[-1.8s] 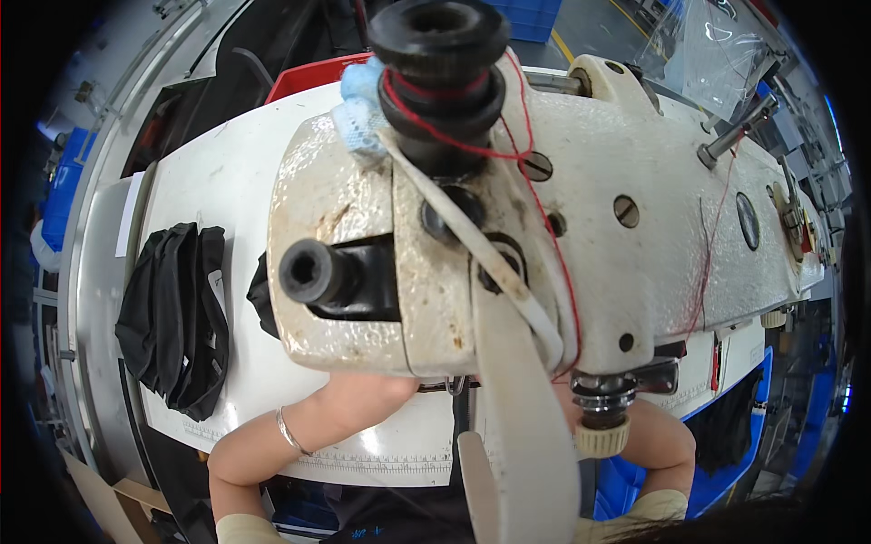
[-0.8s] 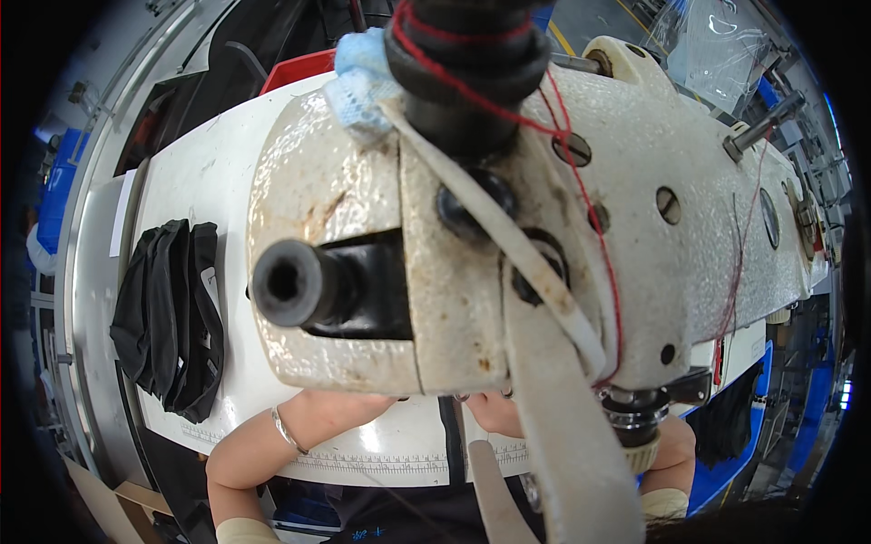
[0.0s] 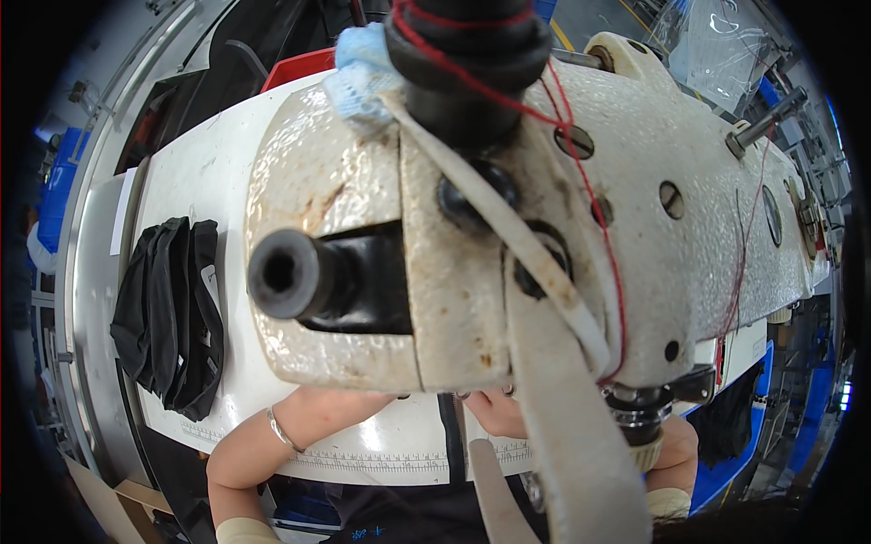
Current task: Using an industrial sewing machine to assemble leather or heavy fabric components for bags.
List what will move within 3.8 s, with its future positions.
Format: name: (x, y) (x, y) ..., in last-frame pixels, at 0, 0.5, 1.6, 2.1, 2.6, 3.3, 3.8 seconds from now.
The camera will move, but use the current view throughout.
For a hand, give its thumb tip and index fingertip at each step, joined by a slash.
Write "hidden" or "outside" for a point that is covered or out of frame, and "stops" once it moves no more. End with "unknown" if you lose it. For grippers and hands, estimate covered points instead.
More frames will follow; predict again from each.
black zippered fabric pouch: hidden (264, 296) (293, 281) (294, 325) (304, 376) (297, 300) (368, 381)
black binding strip: (452, 432) (450, 425) (451, 396) (450, 418) (450, 428) (450, 400) (458, 416)
left hand: (400, 378)/(425, 354) (409, 381)/(433, 356) (388, 382)/(397, 362) (409, 373)/(426, 347) (418, 400)/(435, 379) (407, 381)/(410, 366) (413, 485)/(412, 476)
right hand: (471, 392)/(462, 368) (463, 388)/(446, 367) (503, 347)/(495, 340) (470, 390)/(459, 372) (480, 416)/(472, 402) (481, 398)/(457, 382) (454, 512)/(448, 468)

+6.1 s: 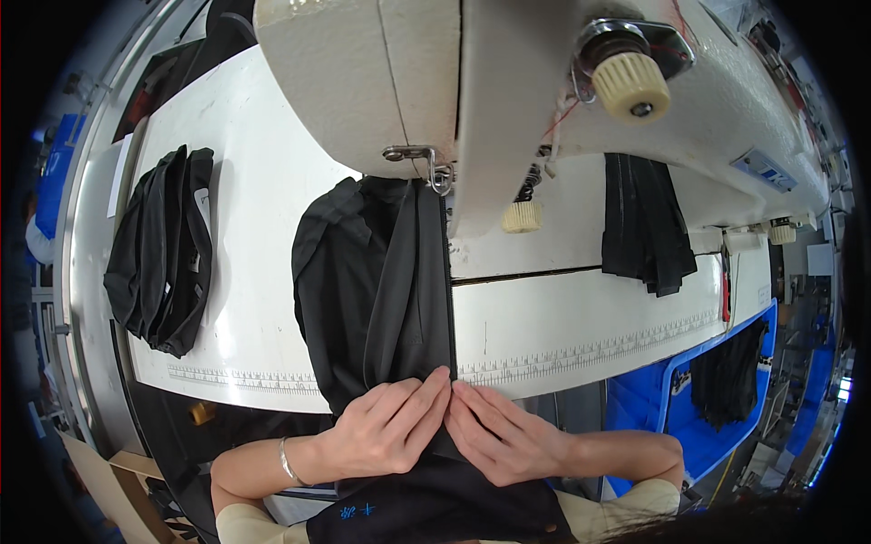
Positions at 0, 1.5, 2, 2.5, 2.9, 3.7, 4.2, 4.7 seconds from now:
black zippered fabric pouch: (373, 292) hidden hidden hidden hidden (341, 263) (259, 283) (249, 263)
black binding strip: (449, 306) hidden hidden (480, 290) (465, 317) (421, 393) (379, 352) (392, 312)
left hand: (414, 411)/(436, 386) (389, 271)/(407, 246) (403, 278)/(414, 253) (389, 288)/(417, 258) (387, 258)/(410, 232) (331, 292)/(336, 271) (386, 273)/(382, 209) (377, 232)/(373, 208)
right hand: (472, 437)/(460, 409) (465, 314)/(462, 292) (468, 316)/(462, 287) (477, 297)/(461, 276) (458, 279)/(448, 257) (409, 326)/(415, 323) (396, 268)/(382, 271) (439, 327)/(419, 305)

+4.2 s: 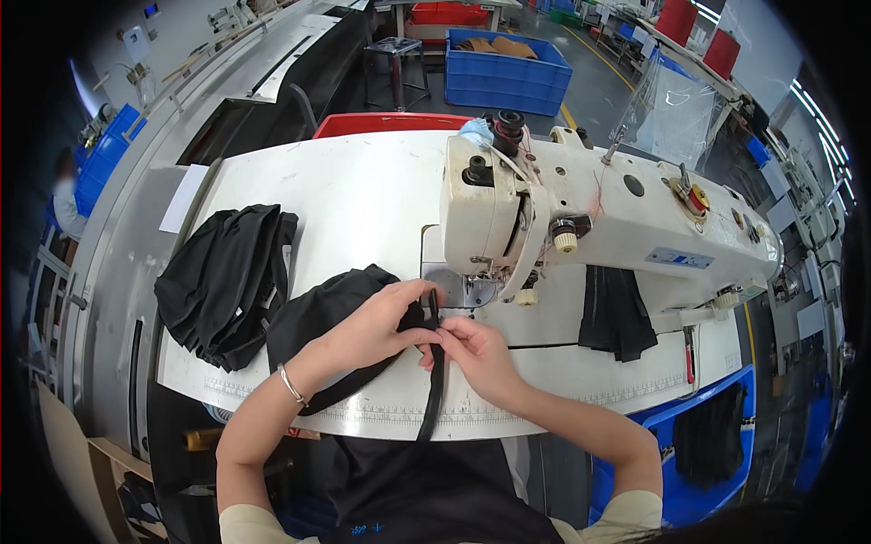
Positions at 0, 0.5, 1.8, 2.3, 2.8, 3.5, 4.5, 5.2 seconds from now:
black zippered fabric pouch: (333, 326) (325, 311) (381, 262) (372, 272) (379, 304) (375, 306) (349, 273) (339, 278)
black binding strip: (437, 370) (446, 349) (476, 361) (476, 361) (476, 361) (476, 361) (476, 361) (474, 302)
left hand: (433, 334)/(437, 291) (427, 307)/(426, 290) (331, 300)/(336, 273) (372, 276)/(368, 254) (407, 353)/(424, 309) (417, 321)/(426, 297) (424, 299)/(423, 279) (421, 327)/(434, 308)
right hand: (439, 332)/(428, 334) (462, 379)/(450, 361) (457, 467)/(442, 449) (389, 296)/(398, 280) (433, 345)/(428, 325) (441, 373)/(442, 356) (352, 373)/(338, 337) (481, 377)/(473, 342)

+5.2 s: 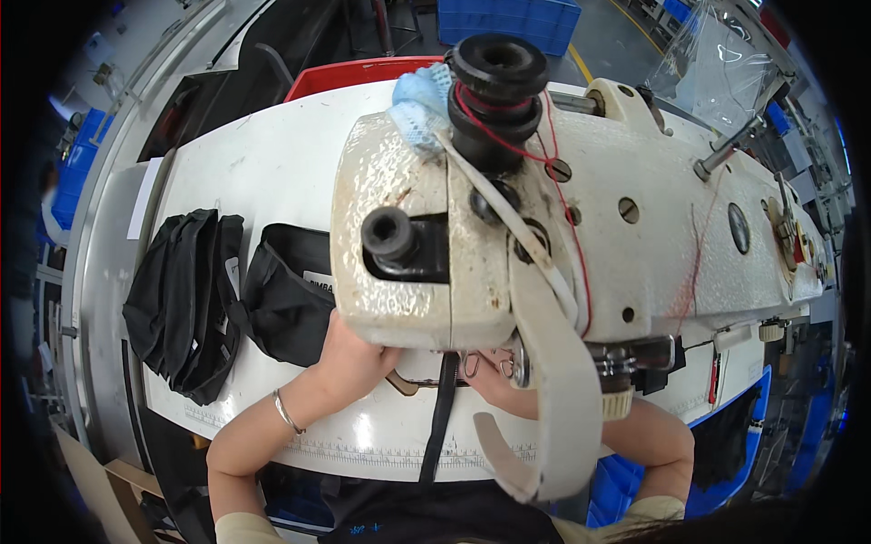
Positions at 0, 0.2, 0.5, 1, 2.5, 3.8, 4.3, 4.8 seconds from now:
black zippered fabric pouch: (293, 295) (282, 298) (265, 315) hidden (271, 309) (299, 285) (313, 295) (311, 319)
black binding strip: (442, 401) (449, 403) (449, 415) hidden (440, 411) (435, 408) (427, 447) (438, 438)
left hand: (400, 343)/(415, 321) (407, 361)/(422, 339) (400, 364)/(416, 350) (403, 361)/(423, 353) (409, 379)/(426, 359) (418, 346)/(434, 328) (419, 360)/(422, 340) (418, 366)/(430, 340)
right hand: (474, 400)/(463, 366) (465, 382)/(466, 364) (466, 394)/(475, 383) (458, 393)/(462, 380) (461, 381)/(464, 362) (493, 365)/(485, 356) (485, 380)/(463, 361) (469, 383)/(460, 370)

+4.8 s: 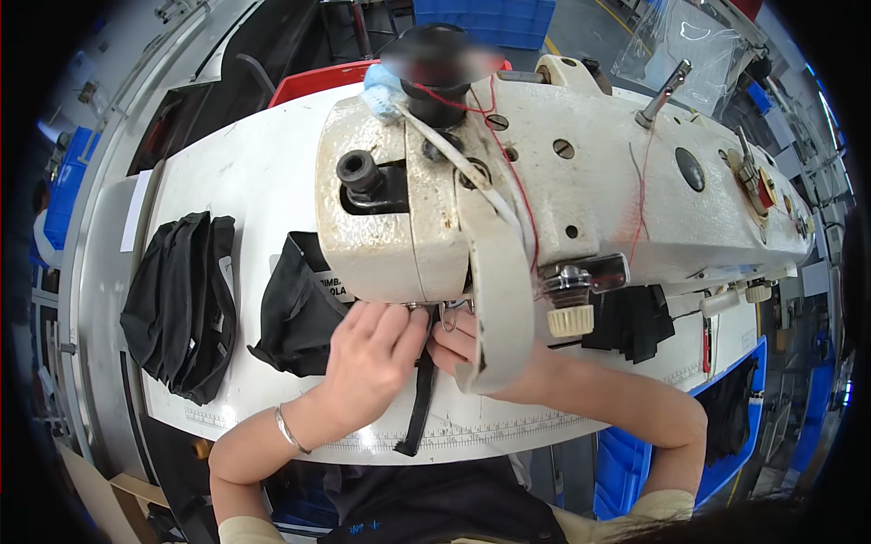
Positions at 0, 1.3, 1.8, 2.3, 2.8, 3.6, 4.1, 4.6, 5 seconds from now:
black zippered fabric pouch: (302, 306) (299, 293) (378, 361) (377, 351) (379, 357) hidden hidden hidden hidden
black binding strip: (422, 392) (434, 383) (448, 371) (448, 363) (451, 361) hidden hidden hidden hidden
left hand: (408, 347)/(417, 319) (406, 357)/(412, 337) (404, 455)/(422, 444) (407, 449)/(427, 432) (425, 442)/(440, 424) (407, 365)/(428, 346) (404, 366)/(429, 344) (395, 376)/(425, 357) (394, 379)/(424, 359)
right hand: (459, 363)/(450, 350) (473, 382)/(454, 360) (474, 439)/(462, 430) (480, 446)/(467, 430) (479, 448)/(469, 431) (467, 370)/(468, 360) (469, 357)/(473, 346) (468, 359)/(469, 343) (475, 351)/(474, 331)

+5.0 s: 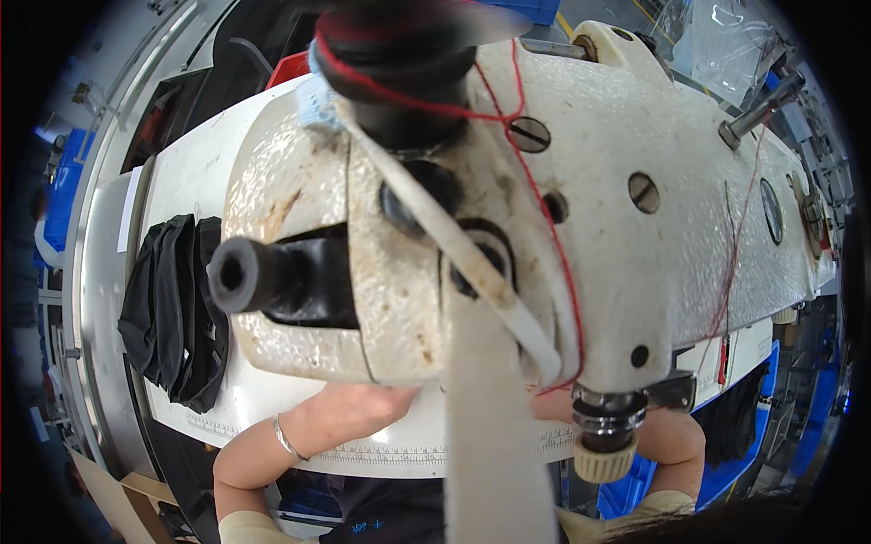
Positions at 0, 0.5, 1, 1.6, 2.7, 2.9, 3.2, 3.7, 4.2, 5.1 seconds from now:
black zippered fabric pouch: hidden (330, 358) (319, 230) (344, 374) (644, 431) (660, 421) hidden hidden hidden hidden
black fabric pouch with gray patch: hidden hidden hidden hidden hidden hidden hidden (173, 318) (123, 211) (298, 390)
left hand: (395, 388)/(427, 368) (409, 383)/(436, 361) (406, 329)/(421, 308) (422, 473)/(415, 461) (478, 481)/(488, 444) (476, 482)/(487, 458) (325, 474)/(327, 473) (153, 395)/(122, 376) (200, 376)/(170, 338) (160, 307)/(163, 306)
right hand: (483, 359)/(482, 337) (477, 380)/(469, 357) (490, 357)/(476, 347) (458, 348)/(422, 375) (612, 422)/(632, 404) (634, 435)/(643, 413) (634, 430)/(628, 425) (195, 369)/(188, 361) (108, 127)/(108, 146) (362, 465)/(327, 449)

